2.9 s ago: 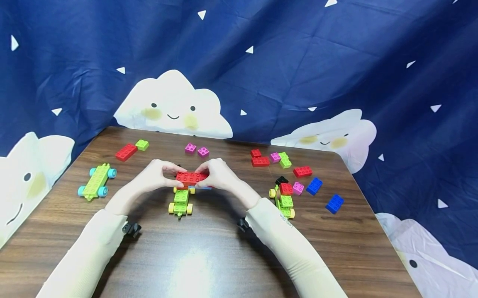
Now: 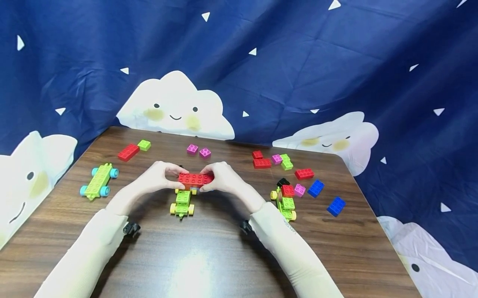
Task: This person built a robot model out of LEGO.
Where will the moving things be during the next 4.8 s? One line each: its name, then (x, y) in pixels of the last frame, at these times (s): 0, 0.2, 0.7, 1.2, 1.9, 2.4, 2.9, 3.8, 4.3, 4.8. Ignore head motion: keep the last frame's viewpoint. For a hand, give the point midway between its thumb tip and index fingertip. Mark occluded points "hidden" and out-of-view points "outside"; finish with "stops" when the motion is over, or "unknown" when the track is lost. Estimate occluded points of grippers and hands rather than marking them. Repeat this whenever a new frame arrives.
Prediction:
green LEGO cart with long red beam: (187, 185) (188, 185) (189, 184) (189, 184) (196, 182) (198, 182) (204, 181) (215, 183) (218, 185) (219, 185)
left hand: (192, 179) (193, 180) (193, 180) (193, 180) (210, 182) (211, 183) (213, 181) (226, 185) (229, 186) (230, 186)
right hand: (206, 182) (209, 183) (208, 183) (213, 183) (216, 183) (220, 180) (250, 173) (295, 187) (294, 192) (288, 190)

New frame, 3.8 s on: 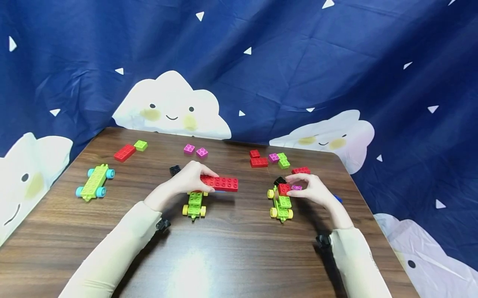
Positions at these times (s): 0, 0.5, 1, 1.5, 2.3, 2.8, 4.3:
green LEGO cart with small red brick: (283, 201) (283, 201) (278, 201) (257, 198) (241, 200) stops
left hand: (222, 184) (225, 185) (226, 185) (229, 183) stops
right hand: (292, 185) (290, 190) (285, 189) (265, 185) (248, 189) (247, 189) (248, 185)

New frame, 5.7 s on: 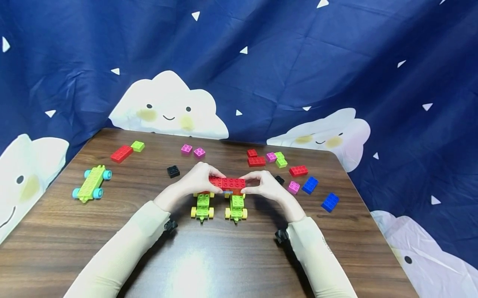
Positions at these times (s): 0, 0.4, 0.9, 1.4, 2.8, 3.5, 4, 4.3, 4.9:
left hand: (229, 185) (230, 185) (230, 186) (229, 186) (230, 185) (213, 168) (190, 158) (183, 163) (181, 171)
right hand: (246, 185) (246, 186) (246, 186) (246, 186) (247, 185) (245, 184) (233, 178) (230, 179) (227, 182)

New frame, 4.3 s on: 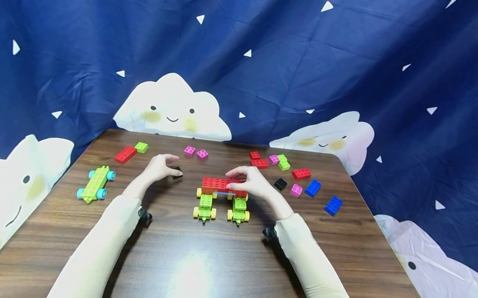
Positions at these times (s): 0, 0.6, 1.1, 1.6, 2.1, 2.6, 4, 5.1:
black square LEGO brick: (177, 174) (177, 172) (178, 172) (184, 165) (194, 163) (199, 174) (203, 177) (202, 178)
left hand: (186, 164) (184, 172) (184, 173) (191, 165) (201, 164) (207, 174) (209, 179) (209, 180)
right hand: (233, 181) (230, 184) (230, 184) (230, 184) (230, 184) (227, 180) (213, 180) (213, 180)

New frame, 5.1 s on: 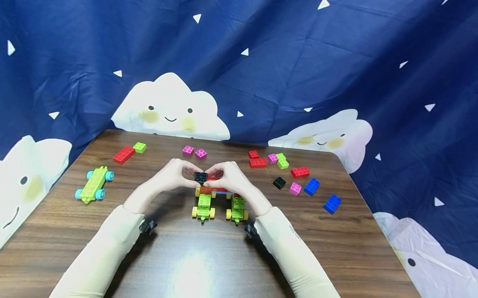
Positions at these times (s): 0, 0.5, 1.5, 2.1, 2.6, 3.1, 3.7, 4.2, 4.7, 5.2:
black square LEGO brick: (279, 182) (279, 182) (279, 182) (279, 182) (279, 182) (278, 182) (278, 182) (274, 173) (264, 165) (251, 173)
left hand: (208, 179) (207, 180) (230, 179) (240, 185) stops
right hand: (211, 179) (211, 179) (241, 166) (277, 165) (286, 173) (283, 178) (283, 179) (279, 171) (269, 164) (255, 172)

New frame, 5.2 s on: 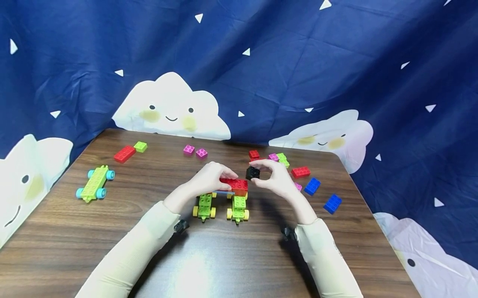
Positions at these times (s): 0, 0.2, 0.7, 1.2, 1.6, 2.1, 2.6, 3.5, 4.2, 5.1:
right hand: (256, 172) (255, 176) (253, 180) (252, 180) stops

